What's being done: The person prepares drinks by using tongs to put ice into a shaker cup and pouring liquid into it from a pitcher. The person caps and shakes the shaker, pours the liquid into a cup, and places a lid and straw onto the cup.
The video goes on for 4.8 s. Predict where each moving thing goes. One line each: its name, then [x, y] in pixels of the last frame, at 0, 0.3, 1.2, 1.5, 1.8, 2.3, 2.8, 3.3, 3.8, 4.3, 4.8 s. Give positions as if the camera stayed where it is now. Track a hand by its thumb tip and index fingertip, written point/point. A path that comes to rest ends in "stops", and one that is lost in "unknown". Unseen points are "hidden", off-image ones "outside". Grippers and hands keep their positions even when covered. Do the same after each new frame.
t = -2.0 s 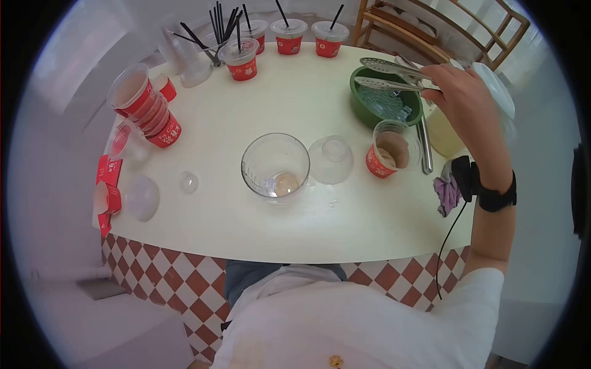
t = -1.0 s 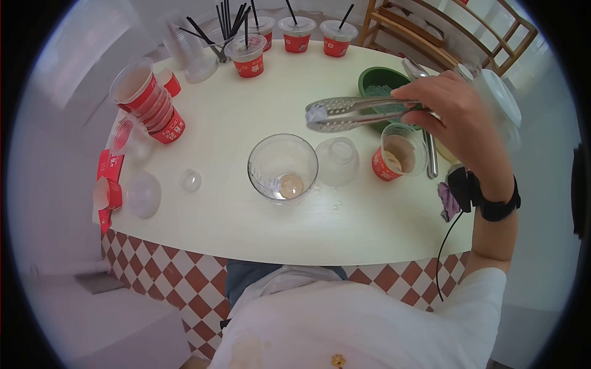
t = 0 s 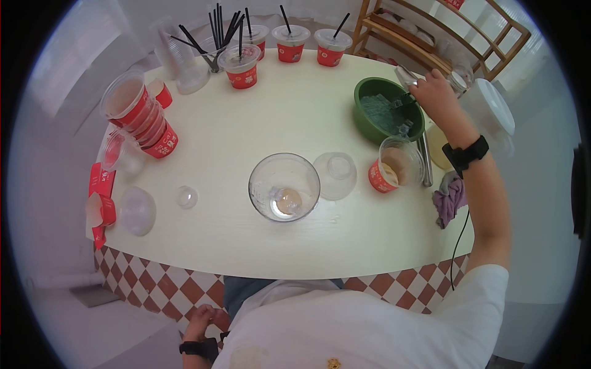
metal tongs: [409, 96] [414, 87] [446, 118] [426, 106] [418, 110] [414, 91] [348, 149] [396, 105] [398, 112] stops
ice cube: [397, 103] [389, 87] hidden hidden hidden hidden hidden hidden hidden hidden hidden
ice cube: hidden hidden hidden hidden [405, 122] [388, 89] hidden hidden hidden hidden hidden
left hand: [207, 303]/[207, 305] [183, 263]/[185, 266] [197, 232]/[199, 235] [196, 231]/[198, 236] [197, 230]/[199, 235] [197, 232]/[200, 235] [198, 233]/[201, 235] [200, 233]/[202, 236] [189, 226]/[187, 222] [195, 221]/[183, 196] [186, 225]/[172, 204]
right hand: [422, 94]/[419, 94] [439, 96]/[437, 89] [472, 144]/[474, 118] [448, 115]/[444, 111] [436, 113]/[434, 114] [445, 102]/[442, 94] [395, 158]/[392, 127] [415, 120]/[416, 104] [403, 162]/[407, 128] [437, 144]/[449, 122] [497, 146]/[490, 151]

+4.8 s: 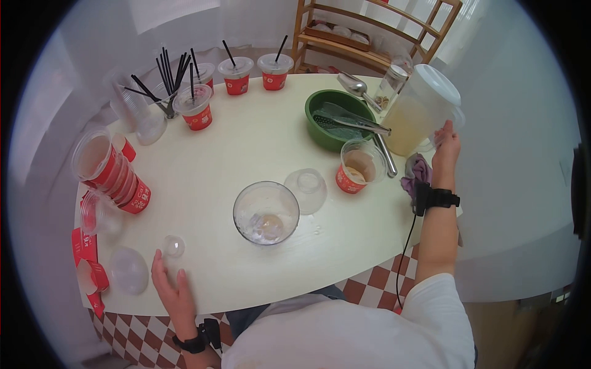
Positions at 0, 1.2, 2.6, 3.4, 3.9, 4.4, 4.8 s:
translucent plastic pitcher with white lid: [420, 111] [442, 201] [413, 241] [391, 201] [375, 187] [367, 185] [357, 189]
left hand: [180, 273]/[161, 256] [169, 281]/[163, 271] [363, 249]/[376, 225] [150, 269]/[128, 224] [174, 296]/[179, 296] [189, 293]/[186, 295] [189, 293]/[186, 295]
right hand: [448, 120]/[443, 126] [512, 160]/[496, 141] [470, 188]/[455, 169] [465, 191]/[436, 167] [474, 154]/[445, 151] [464, 139]/[439, 132] [452, 137]/[439, 137]

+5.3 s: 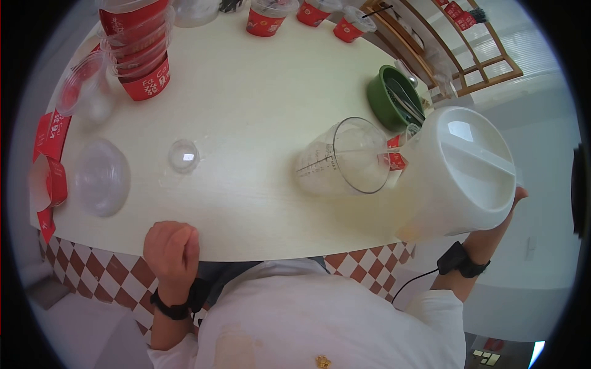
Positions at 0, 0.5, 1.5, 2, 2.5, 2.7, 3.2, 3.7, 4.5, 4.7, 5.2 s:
clear measuring shaker cup: [343, 158] [343, 158] [343, 158] [343, 158] [343, 158] [343, 158] [343, 158] [343, 158] [477, 138] [374, 143] [382, 139]
clear domed shaker strainer lid: [360, 146] [360, 146] [360, 146] [360, 146] [430, 134] [376, 144] [369, 148] [376, 152] [510, 140] [405, 119] [414, 125]
small clear shaker cap: [184, 156] [184, 156] [184, 156] [184, 156] [184, 156] [189, 157] [333, 110] [383, 141] [540, 152] [427, 106] [437, 116]
translucent plastic pitcher with white lid: [443, 177] [465, 203] [453, 128] [471, 132] stops
left hand: [195, 231]/[189, 233] [191, 231]/[189, 234] [186, 223]/[184, 231] [190, 225]/[189, 225] [197, 188]/[184, 156] [204, 179]/[195, 143] [368, 153]/[383, 106] [406, 171]/[417, 126] [424, 125]/[407, 119] [346, 143]/[344, 147] [333, 136]/[334, 136]
right hand: [522, 190]/[495, 164] [519, 228]/[510, 204] [489, 156]/[475, 152] [384, 157]/[404, 130] [437, 145]/[449, 126] [397, 164]/[408, 121] [385, 169]/[398, 123] [378, 173]/[426, 113] [543, 178]/[549, 130] [439, 122]/[450, 86] [453, 143]/[468, 97]

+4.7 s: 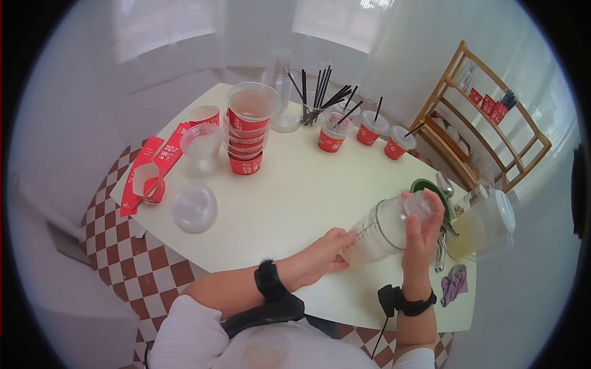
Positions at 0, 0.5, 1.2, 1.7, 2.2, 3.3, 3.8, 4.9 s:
clear measuring shaker cup: [374, 232] [373, 227] [383, 216] [377, 215] [377, 220] [363, 227] [375, 231] [375, 231]
clear domed shaker strainer lid: [403, 218] [403, 220] [428, 216] [407, 199] [408, 207] [384, 217] [385, 219] [389, 210]
small clear shaker cap: [418, 207] [420, 212] [450, 212] [427, 187] [429, 197] [402, 203] [444, 215] [383, 270]
left hand: [357, 232]/[360, 237] [347, 225]/[351, 227] [355, 227]/[355, 224] [355, 216]/[352, 219] [357, 228]/[353, 225] [344, 243]/[345, 234] [394, 228]/[389, 186] [395, 232]/[395, 188]
right hand: [413, 214]/[430, 188] [410, 224]/[432, 192] [444, 239]/[463, 202] [424, 203]/[443, 178] [427, 204]/[440, 181] [387, 212]/[407, 190] [425, 221]/[455, 203] [379, 275]/[393, 257]

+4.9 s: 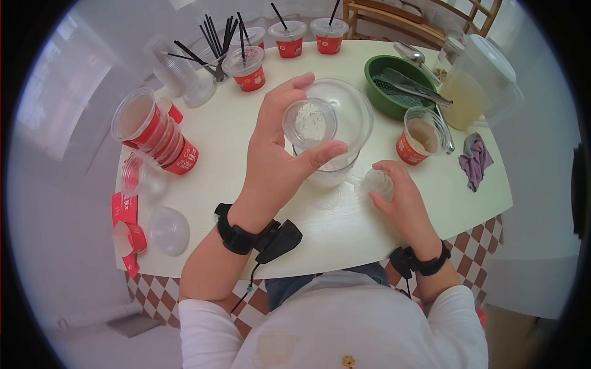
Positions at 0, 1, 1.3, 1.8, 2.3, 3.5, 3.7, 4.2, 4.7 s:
clear measuring shaker cup: [330, 163] [330, 163] [330, 163] [330, 163] [330, 163] [311, 132] [298, 124] [279, 119] [257, 114]
clear domed shaker strainer lid: [325, 121] [298, 111] [239, 183] [242, 207] stops
small clear shaker cap: [377, 185] [378, 103] [388, 172] [374, 188] stops
clear plastic cup with red sleeve: [139, 120] [139, 120] [139, 120] [139, 120] [120, 101] [259, 141] stops
left hand: [342, 149]/[307, 91] [286, 133]/[250, 86] [241, 187]/[224, 160] [134, 160]/[115, 147] [101, 116]/[102, 106] [320, 176]/[307, 134] [309, 159]/[303, 125] [297, 147]/[303, 130] [268, 135]/[285, 121]
right hand: [373, 195]/[379, 168] [373, 123]/[382, 84] [386, 184]/[386, 150] [379, 204]/[372, 165] [386, 206]/[384, 161] [330, 161]/[332, 93] [318, 147]/[315, 77] [288, 132]/[273, 75] [254, 120]/[240, 95]

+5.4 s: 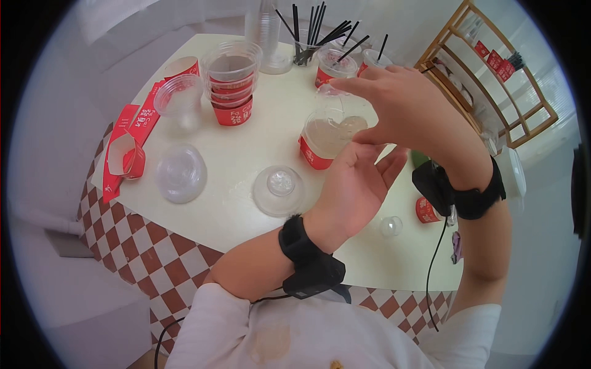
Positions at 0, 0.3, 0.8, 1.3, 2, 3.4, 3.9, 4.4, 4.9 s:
clear measuring shaker cup: [356, 113] [367, 125] [393, 174] [397, 177] stops
translucent plastic cup lid: [181, 173] [181, 173] [181, 173] [181, 173] [186, 174] [337, 134] [337, 135] [332, 133] [332, 133]
left hand: [375, 149]/[384, 132] [380, 157]/[386, 138] [376, 209]/[364, 172] [251, 202]/[229, 152] [187, 181]/[180, 168] [342, 121]/[336, 102] [341, 150]/[341, 124] [318, 110]/[320, 117] [272, 113]/[274, 99]
right hand: [371, 130]/[343, 83] [375, 146]/[355, 97] [379, 203]/[426, 159] [414, 232]/[469, 210] [421, 241]/[454, 223] [413, 242]/[443, 220] [419, 244]/[441, 220] [461, 164]/[476, 121] [322, 15]/[329, 15]

